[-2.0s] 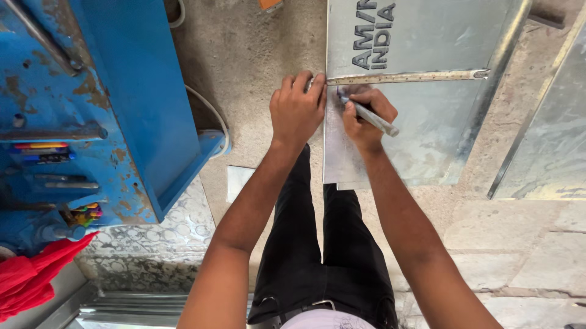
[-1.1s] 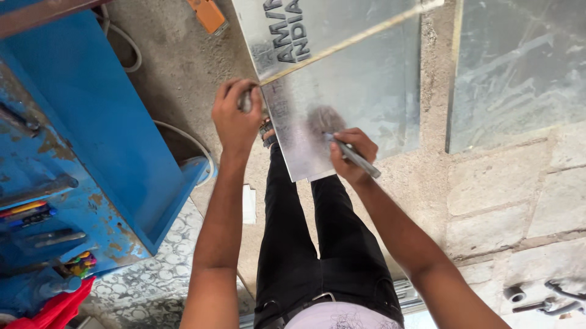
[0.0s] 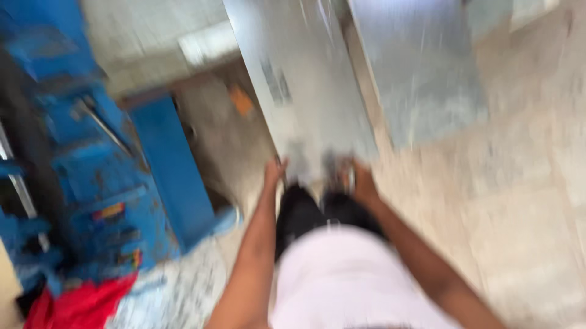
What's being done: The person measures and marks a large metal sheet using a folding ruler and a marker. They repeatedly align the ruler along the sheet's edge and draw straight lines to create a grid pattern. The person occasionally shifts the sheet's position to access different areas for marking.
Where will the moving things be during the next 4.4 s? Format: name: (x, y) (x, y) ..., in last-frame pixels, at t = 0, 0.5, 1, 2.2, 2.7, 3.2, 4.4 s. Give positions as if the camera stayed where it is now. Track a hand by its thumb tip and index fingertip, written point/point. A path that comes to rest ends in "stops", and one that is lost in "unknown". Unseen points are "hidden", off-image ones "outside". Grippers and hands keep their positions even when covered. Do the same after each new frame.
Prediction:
metal tape measure: (277, 163) (283, 158) (290, 162) (365, 132) (347, 137) (338, 137) (349, 136)
grey marker pen: (352, 177) (387, 170) (407, 160) (431, 85) (415, 94) (420, 97) (413, 84)
metal sheet printed AM/NS INDIA: (302, 69) (312, 96) (312, 88) (298, 64) stops
plain galvanized metal sheet: (421, 59) (421, 59) (421, 59) (389, 76) (373, 64) (375, 71) (375, 63)
left hand: (291, 154)/(282, 159) (294, 157)/(288, 163) (301, 161)/(293, 163) (382, 128)/(366, 134) (361, 132)/(354, 140) (350, 130)/(344, 133) (364, 130)/(357, 137)
right hand: (340, 173)/(341, 157) (375, 160)/(378, 150) (397, 151)/(403, 143) (417, 83)/(428, 72) (405, 88)/(409, 83) (413, 89)/(419, 81) (404, 79)/(408, 72)

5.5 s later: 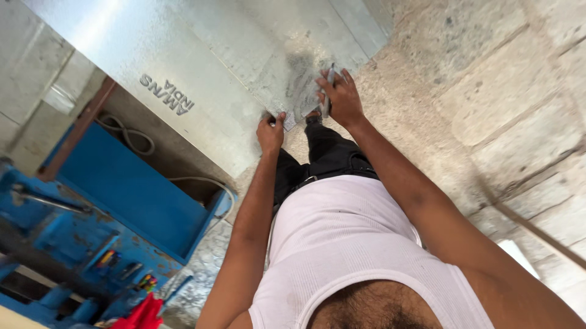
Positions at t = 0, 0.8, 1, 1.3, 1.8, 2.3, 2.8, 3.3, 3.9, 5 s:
metal tape measure: (272, 122) (267, 118) (250, 135) (209, 173) (191, 191) (208, 175) (215, 166) (214, 142) (186, 108) (185, 97)
grey marker pen: (328, 90) (327, 61) (298, 79) (257, 133) (250, 144) (297, 105) (286, 127) (229, 126) (233, 83) (186, 122)
plain galvanized metal sheet: (256, 41) (271, 54) (245, 49) (201, 89) (177, 99) (201, 80) (209, 82) (180, 78) stops
left hand: (283, 113)/(276, 119) (279, 110)/(270, 117) (258, 126)/(254, 132) (215, 166)/(211, 167) (201, 183)/(194, 182) (218, 170)/(209, 167) (225, 168)/(213, 163) (227, 142)/(198, 124) (169, 133)/(164, 136) (165, 128)/(161, 129)
right hand: (324, 92)/(321, 82) (314, 63)/(316, 46) (288, 88)/(288, 70) (248, 140)/(246, 126) (254, 158)/(242, 145) (294, 108)/(292, 104) (275, 126)/(278, 119) (218, 141)/(218, 126) (223, 90)/(225, 83) (178, 127)/(177, 122)

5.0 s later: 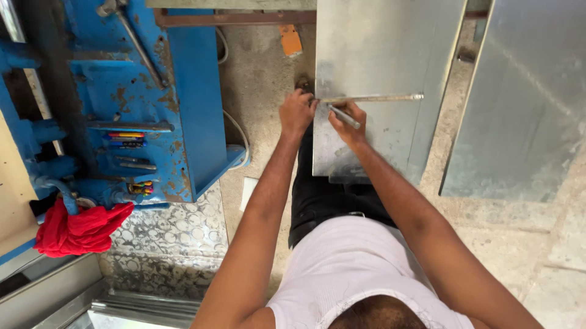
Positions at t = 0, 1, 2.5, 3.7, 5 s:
grey marker pen: (343, 116) (347, 132) (421, 110) (395, 126) (337, 116)
right hand: (333, 113)/(336, 109) (332, 122)/(337, 122) (421, 98)/(432, 96) (385, 115)/(389, 105) (322, 108)/(329, 106)

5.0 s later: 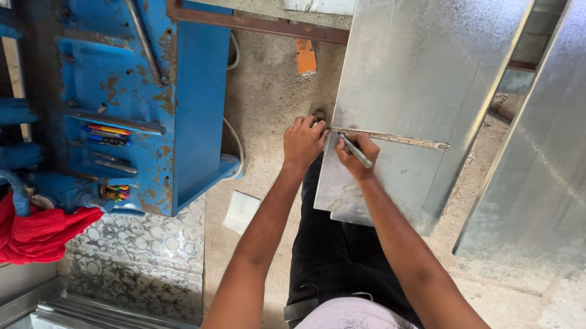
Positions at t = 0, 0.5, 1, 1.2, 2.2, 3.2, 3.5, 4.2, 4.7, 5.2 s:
metal tape measure: (380, 136) (381, 138) (380, 139) (380, 139) (329, 128) (334, 191) (335, 191) (336, 195) (347, 207) (407, 218)
grey marker pen: (355, 151) (355, 153) (355, 154) (356, 153) (420, 231) (450, 224) (439, 226) (435, 219) (436, 227) (525, 256)
plain galvanized metal sheet: (410, 91) (410, 91) (410, 91) (410, 91) (410, 91) (486, 131) (504, 123) (503, 147) (508, 199) outside
plain galvanized metal sheet: (540, 155) (540, 155) (540, 155) (540, 155) (540, 155) (540, 155) (540, 155) (540, 155) (540, 155) outside
left hand: (328, 132)/(324, 125) (327, 134)/(323, 128) (327, 134)/(324, 127) (327, 133)/(324, 128) (315, 143)/(301, 123) (351, 196)/(338, 186) (351, 199)/(341, 183) (349, 202)/(345, 186) (356, 216)/(351, 201) (373, 223)/(369, 213)
right hand: (340, 139)/(348, 138) (341, 141)/(348, 141) (341, 143)/(347, 142) (341, 141)/(348, 140) (409, 209)/(418, 205) (438, 225)/(454, 212) (431, 224)/(440, 209) (430, 225)/(433, 208) (424, 235)/(433, 217) (523, 243)/(550, 243)

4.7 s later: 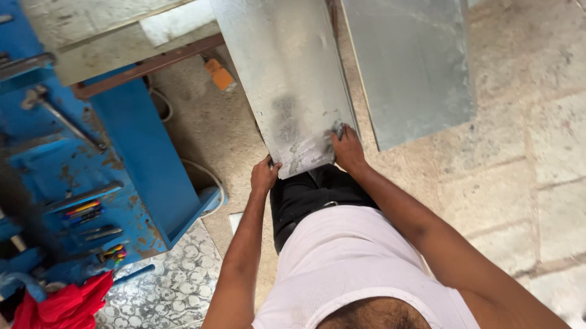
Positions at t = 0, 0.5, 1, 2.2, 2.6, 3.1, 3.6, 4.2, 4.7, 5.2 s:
metal tape measure: (271, 163) (319, 146) (369, 128) (299, 138) (230, 149) (225, 146) (245, 140) (249, 105) (249, 88) (244, 91)
grey marker pen: (339, 139) (404, 119) (474, 89) (370, 119) (315, 128) (311, 128) (277, 135) (322, 87) (311, 77) (299, 83)
plain galvanized metal sheet: (284, 73) (308, 56) (298, 56) stops
plain galvanized metal sheet: (409, 64) (426, 51) (415, 52) (316, 48) (254, 67) (253, 82) (249, 75) stops
left hand: (280, 165)/(273, 157) (291, 161)/(285, 156) (381, 128)/(372, 130) (312, 131)/(306, 137) (241, 141)/(238, 145) (238, 141)/(234, 146) (254, 146)/(235, 125) (201, 124)/(199, 121) (209, 102)/(204, 100) (209, 105)/(208, 104)
right hand: (336, 150)/(331, 133) (397, 111)/(412, 99) (463, 87)/(476, 75) (359, 116)/(362, 108) (307, 132)/(306, 118) (308, 129)/(303, 116) (260, 140)/(262, 129) (307, 86)/(313, 80) (301, 72)/(306, 69) (291, 70)/(296, 69)

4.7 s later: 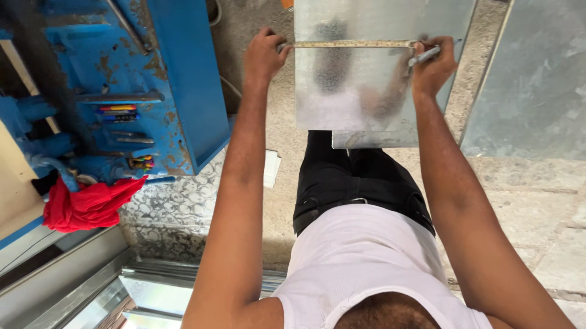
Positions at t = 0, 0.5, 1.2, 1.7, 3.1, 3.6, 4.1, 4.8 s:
metal tape measure: (346, 44) (342, 48) (362, 47) (357, 48) (353, 47) (353, 47) (355, 42) (292, 112)
grey marker pen: (428, 55) (421, 64) (352, 105) (332, 79) (324, 67) (324, 65) (343, 80) (403, 170)
left hand: (290, 46)/(284, 41) (289, 50)/(287, 47) (309, 51)/(303, 49) (306, 51)/(300, 49) (300, 51)/(294, 49) (301, 51)/(295, 49) (301, 48)/(297, 45) (296, 110)/(297, 108)
right hand: (418, 43)/(428, 42) (420, 44)/(424, 45) (345, 87)/(346, 77) (320, 68)/(325, 62) (310, 57)/(315, 54) (311, 58)/(315, 56) (324, 71)/(327, 69) (387, 160)/(391, 157)

